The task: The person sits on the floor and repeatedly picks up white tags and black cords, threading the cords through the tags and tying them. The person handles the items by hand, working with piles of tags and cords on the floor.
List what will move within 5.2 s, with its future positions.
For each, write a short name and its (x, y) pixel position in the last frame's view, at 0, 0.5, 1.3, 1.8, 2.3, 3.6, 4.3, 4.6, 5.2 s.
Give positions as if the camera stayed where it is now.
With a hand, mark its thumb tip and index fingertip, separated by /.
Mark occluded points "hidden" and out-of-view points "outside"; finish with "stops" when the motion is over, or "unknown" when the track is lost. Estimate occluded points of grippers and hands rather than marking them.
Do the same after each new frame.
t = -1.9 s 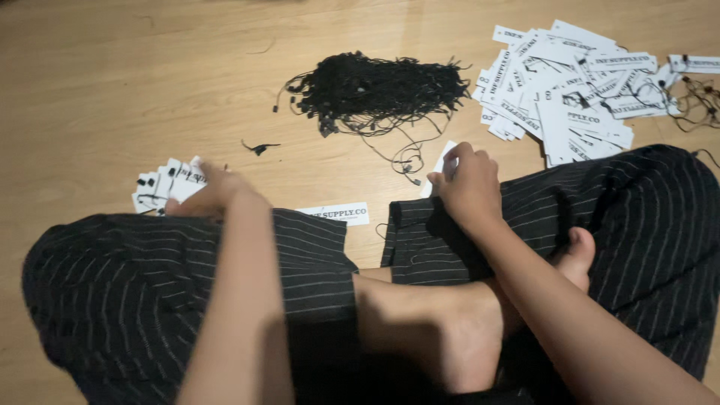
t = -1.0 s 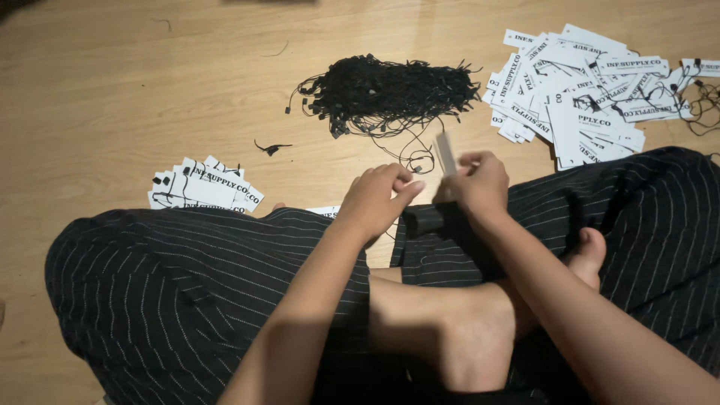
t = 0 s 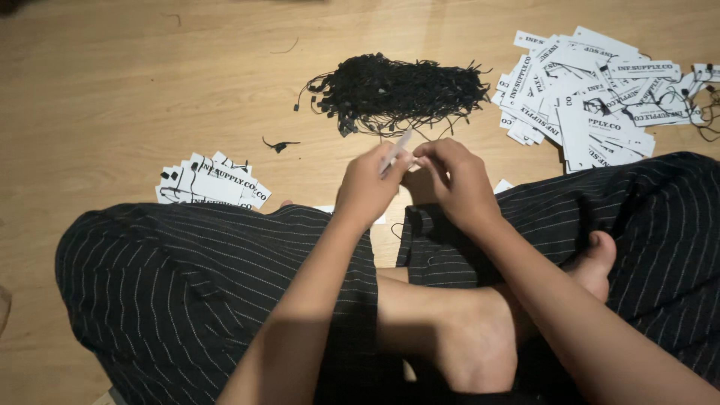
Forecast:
white printed tag: (395, 152) (388, 146) (365, 129) (404, 163) (360, 143) (379, 143) (386, 141) (372, 138) (386, 144)
black cord: (414, 164) (415, 160) (411, 149) (408, 163) (426, 163) (408, 162) (411, 158) (409, 156) (421, 160)
left hand: (408, 160)/(406, 164) (424, 148)/(415, 160) (393, 128)/(384, 144) (426, 165)/(414, 166) (388, 154)/(376, 163) (409, 158)/(404, 153) (412, 151)/(408, 162) (406, 151)/(401, 148) (425, 153)/(420, 154)
right hand: (418, 161)/(418, 157) (412, 148)/(426, 119) (464, 129)/(445, 153) (436, 139)/(417, 141) (526, 129)/(507, 134) (410, 164)/(411, 160) (411, 163)/(408, 157) (415, 161)/(410, 157) (416, 150)/(410, 157)

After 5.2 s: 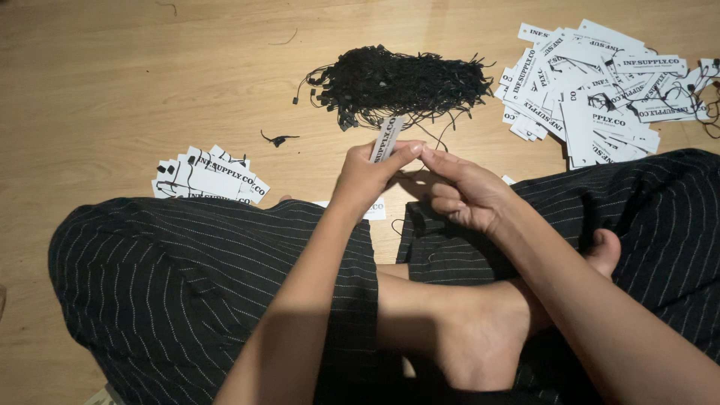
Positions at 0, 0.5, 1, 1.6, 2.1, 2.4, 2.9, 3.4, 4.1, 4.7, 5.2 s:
white printed tag: (386, 139) (405, 158) (407, 159) (405, 175) (398, 139) (403, 184) (405, 166) (405, 168) (407, 166) (407, 167) (356, 131)
black cord: (421, 155) (420, 164) (426, 160) (422, 159) (418, 165) (416, 172) (393, 207) (391, 210) (394, 208) (387, 204) (363, 124)
left hand: (425, 148)/(420, 150) (414, 161)/(420, 159) (412, 159)/(417, 148) (416, 163)/(418, 154) (394, 140)/(374, 130) (421, 182)/(417, 174) (417, 165)/(421, 145) (421, 169)/(423, 149) (420, 173)/(424, 149) (422, 163)/(428, 140) (359, 125)/(352, 112)
right hand: (415, 145)/(410, 153) (423, 159)/(423, 156) (436, 153)/(434, 151) (430, 151)/(430, 151) (424, 147)/(426, 152) (411, 171)/(415, 168) (423, 153)/(425, 152) (424, 150)/(429, 149) (424, 153)/(436, 144) (432, 143)/(428, 154) (470, 133)/(464, 142)

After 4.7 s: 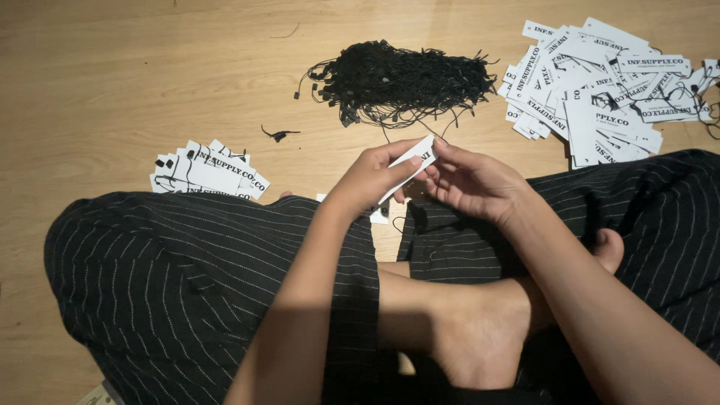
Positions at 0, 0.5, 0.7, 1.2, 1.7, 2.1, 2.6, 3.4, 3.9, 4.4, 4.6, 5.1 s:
white printed tag: (408, 165) (357, 127) (374, 137) (404, 193) (388, 141) (394, 184) (392, 148) (358, 149) hidden hidden hidden (206, 162)
black cord: (388, 202) (365, 121) (395, 142) (419, 183) (402, 144) (412, 180) (406, 155) hidden hidden hidden hidden hidden
left hand: (424, 161)/(429, 138) (361, 122)/(353, 109) (384, 140)/(384, 136) (416, 199)/(420, 186) (399, 147)/(382, 134) (390, 185)/(393, 172) (395, 157)/(384, 147) (376, 150)/(378, 151) (215, 175)/(204, 167) (242, 137)/(194, 127) (263, 142)/(224, 126) (277, 148)/(252, 140)
right hand: (434, 141)/(430, 152) (472, 132)/(466, 141) (397, 173)/(396, 179) (415, 160)/(422, 162) (395, 179)/(392, 188) (417, 164)/(416, 165) (405, 174)/(401, 173) (424, 156)/(427, 150) (479, 154)/(529, 147) (475, 160)/(507, 155) (474, 161)/(510, 149) (469, 174)/(496, 166)

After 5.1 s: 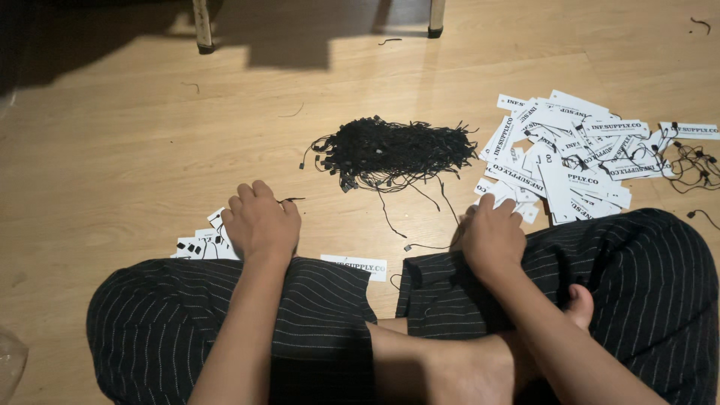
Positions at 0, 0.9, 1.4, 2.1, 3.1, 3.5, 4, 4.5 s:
white printed tag: hidden hidden (489, 211) (425, 231) (386, 215) (391, 223) (393, 222) (401, 224)
white printed tag: hidden hidden hidden (371, 204) (366, 216) stops
black cord: (432, 246) (432, 246) (432, 246) hidden (443, 228) (434, 243) (411, 238) (414, 225)
left hand: (286, 204)/(264, 198) (348, 225)/(347, 227) (393, 228)/(394, 226) (425, 240)/(391, 195) (386, 216)/(389, 204) (409, 225)/(412, 232) (408, 219)/(415, 230) (420, 223)/(423, 233)
right hand: (462, 220)/(487, 212) (467, 237)/(465, 216) (484, 228)/(488, 219) (438, 221)/(439, 223) (446, 214)/(453, 217) (440, 220)/(451, 224) (419, 238)/(420, 239) (422, 215)/(415, 214)

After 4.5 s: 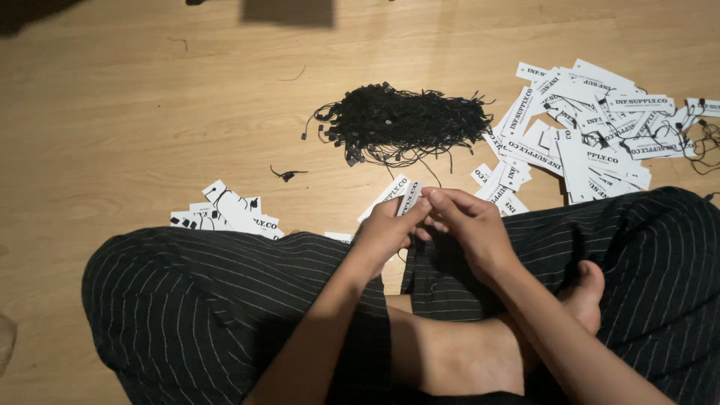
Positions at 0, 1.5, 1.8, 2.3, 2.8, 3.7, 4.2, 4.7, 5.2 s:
white printed tag: (408, 200) (382, 181) (431, 235) (419, 204) (418, 202) (417, 196) (386, 185) (405, 183) (435, 236)
black cord: (425, 202) (411, 194) (426, 218) (431, 203) (433, 198) (433, 201) (398, 191) (421, 177) (443, 231)
left hand: (430, 200)/(431, 211) (369, 171)/(353, 177) (438, 227)/(428, 212) (416, 202)/(423, 193) (409, 204)/(423, 192) (402, 197)/(421, 175) (393, 183)/(395, 173) (410, 186)/(409, 174) (432, 234)/(443, 222)
right hand: (431, 192)/(424, 191) (439, 183)/(435, 185) (430, 195)/(429, 193) (436, 193)/(439, 196) (441, 194)/(446, 196) (461, 175)/(450, 177) (406, 223)/(410, 218) (433, 191)/(431, 194) (433, 195)/(436, 190)

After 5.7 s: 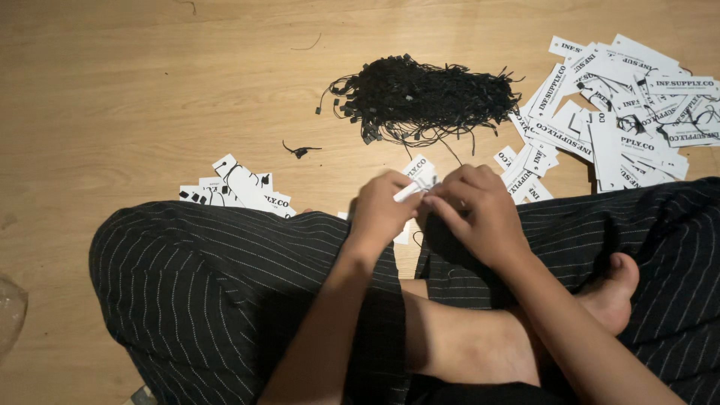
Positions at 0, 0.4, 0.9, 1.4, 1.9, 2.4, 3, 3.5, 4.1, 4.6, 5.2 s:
white printed tag: (414, 188) (414, 202) (252, 158) (250, 174) (263, 183) stops
white printed tag: hidden hidden hidden (501, 167) (378, 184) (360, 151) (393, 167) (356, 162) (421, 189) (386, 166) (402, 169)
black cord: (425, 186) (427, 199) (243, 146) (249, 158) (256, 174) stops
black cord: hidden hidden hidden hidden hidden hidden hidden hidden (451, 165) (439, 173) (470, 157)
left hand: (425, 198)/(412, 187) (427, 207)/(430, 195) (248, 148)/(235, 155) (260, 175)/(223, 176) (426, 160)/(433, 173) (367, 149)/(373, 155) (406, 159)/(410, 172) (376, 141)/(384, 140) (446, 215)/(440, 208) (413, 159)/(413, 149) (438, 187)/(437, 170)
right hand: (430, 197)/(432, 194) (428, 200)/(432, 196) (477, 191)/(500, 175) (493, 191)/(504, 162) (432, 209)/(416, 174) (422, 191)/(423, 169) (427, 186)/(440, 182) (422, 203)/(418, 180) (463, 169)/(447, 170) (466, 166)/(457, 160) (470, 147)/(489, 126)

